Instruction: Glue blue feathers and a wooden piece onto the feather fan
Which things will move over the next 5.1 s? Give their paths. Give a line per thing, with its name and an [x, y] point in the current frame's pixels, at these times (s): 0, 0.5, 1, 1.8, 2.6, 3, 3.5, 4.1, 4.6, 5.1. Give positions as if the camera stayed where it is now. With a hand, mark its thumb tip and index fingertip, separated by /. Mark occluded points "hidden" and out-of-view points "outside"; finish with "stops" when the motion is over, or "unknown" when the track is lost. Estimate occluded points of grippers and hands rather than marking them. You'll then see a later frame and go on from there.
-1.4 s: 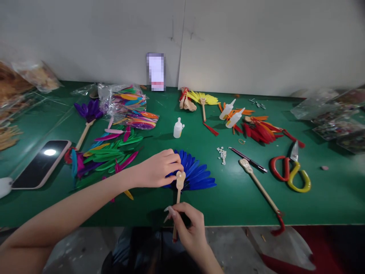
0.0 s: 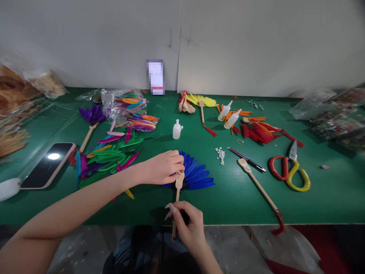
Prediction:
left hand: [180, 174]/[182, 175] [182, 172]/[183, 171] [181, 172]/[181, 172] [179, 166]/[182, 164] [177, 203]/[183, 195] [170, 232]/[178, 210] [159, 228]/[167, 212] [152, 214]/[160, 208] [158, 264]/[167, 261] outside
right hand: [172, 207]/[168, 213] [172, 207]/[168, 213] [172, 208]/[168, 213] [172, 208]/[168, 213] [189, 207]/[188, 225] [167, 229]/[172, 248] [193, 245]/[199, 250] [235, 257]/outside [203, 226]/[190, 224] unknown

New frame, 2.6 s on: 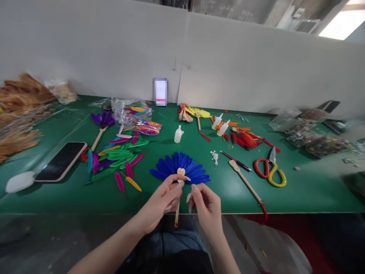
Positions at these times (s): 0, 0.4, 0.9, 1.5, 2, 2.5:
left hand: [183, 182]/[187, 181] [179, 202]/[182, 193] [169, 203]/[173, 196] [162, 195]/[166, 195] [171, 225]/[174, 230] [173, 255]/[193, 273]
right hand: [192, 187]/[191, 202] [176, 201]/[179, 217] [195, 214]/[200, 223] [228, 232]/[236, 256] [203, 202]/[192, 204] unknown

